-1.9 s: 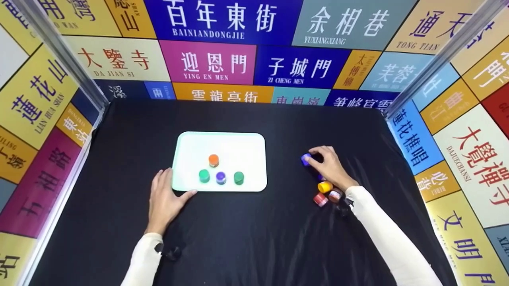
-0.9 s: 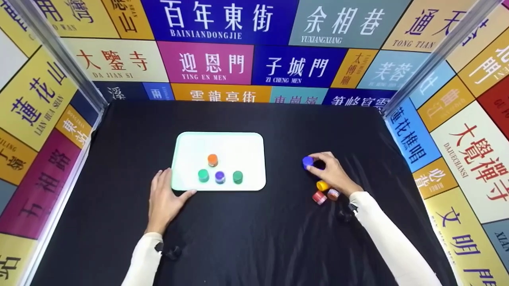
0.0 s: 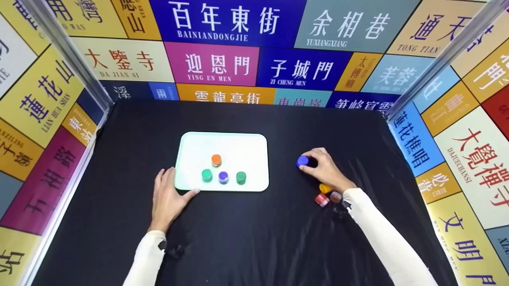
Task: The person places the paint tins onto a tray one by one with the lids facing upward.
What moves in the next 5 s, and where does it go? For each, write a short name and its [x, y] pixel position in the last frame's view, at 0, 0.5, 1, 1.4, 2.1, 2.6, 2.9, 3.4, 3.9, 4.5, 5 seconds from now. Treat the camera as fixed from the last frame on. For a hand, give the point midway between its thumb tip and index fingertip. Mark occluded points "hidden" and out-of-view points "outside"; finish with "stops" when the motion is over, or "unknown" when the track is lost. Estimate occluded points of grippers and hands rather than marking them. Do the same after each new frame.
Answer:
light blue paint tin: [303, 162] [293, 159] [283, 158] [273, 157] [254, 158] [240, 160] [236, 161] stops
right hand: [305, 160] [294, 156] [284, 155] [275, 154] [256, 155] [243, 158] [238, 158] [235, 158] [244, 156] [271, 152] [297, 154]

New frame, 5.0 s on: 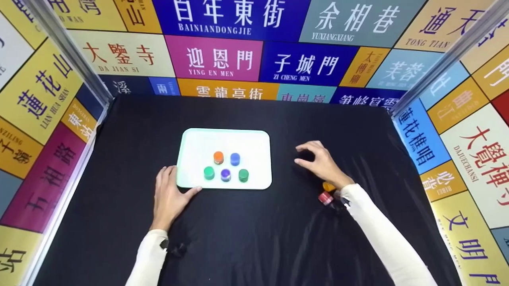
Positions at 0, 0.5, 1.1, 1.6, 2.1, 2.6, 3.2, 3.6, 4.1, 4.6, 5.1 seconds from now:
dark blue paint tin: [330, 173] [330, 173] [330, 173] [329, 174] [329, 174] [329, 173] [324, 168] [312, 164] [295, 163] [279, 161] [266, 160]
right hand: [301, 151] [319, 161] [332, 166] [335, 169] [335, 169] [334, 170] [328, 164] [316, 160] [298, 159] [281, 157] [268, 156]

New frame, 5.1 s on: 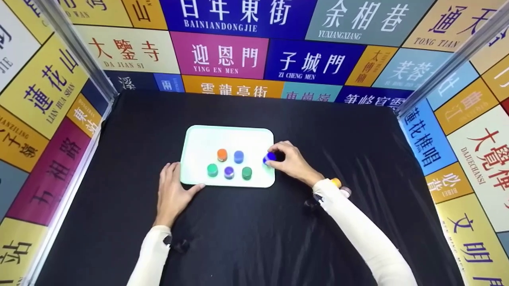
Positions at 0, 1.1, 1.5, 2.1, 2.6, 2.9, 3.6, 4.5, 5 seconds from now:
dark blue paint tin: [270, 158] [258, 158] stops
right hand: [272, 154] [260, 155] [274, 154] [295, 158] [313, 162] [324, 165] [333, 176] [339, 181] [338, 180]

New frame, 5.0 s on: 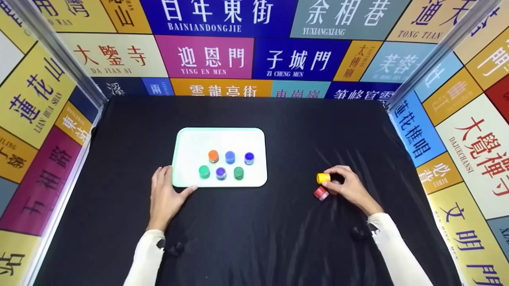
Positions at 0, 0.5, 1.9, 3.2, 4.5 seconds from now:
yellow paint tin: [324, 178] [324, 173] [295, 152] [257, 144] [227, 144]
right hand: [329, 175] [329, 170] [299, 148] [262, 140] [231, 140]

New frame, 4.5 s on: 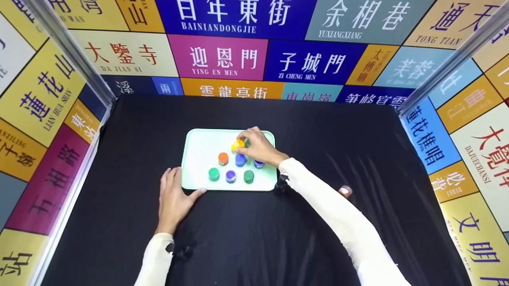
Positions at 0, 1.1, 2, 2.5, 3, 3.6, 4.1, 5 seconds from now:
yellow paint tin: [238, 146] [226, 146] stops
right hand: [241, 143] [230, 143] [274, 141] [294, 148] [313, 158] [332, 169] [339, 177] [349, 189]

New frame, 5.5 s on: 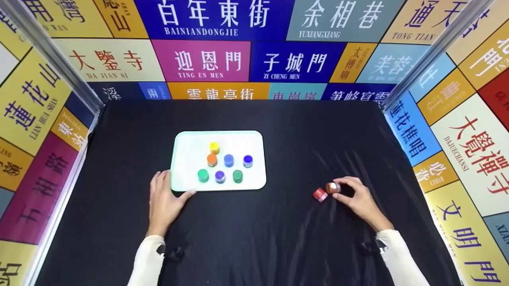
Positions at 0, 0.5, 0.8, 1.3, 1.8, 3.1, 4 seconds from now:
brown paint tin: [332, 188] [331, 185] [331, 182] [321, 175] [309, 169] [280, 155] [262, 149]
right hand: [339, 185] [337, 182] [335, 179] [325, 170] [312, 164] [282, 152] [264, 147]

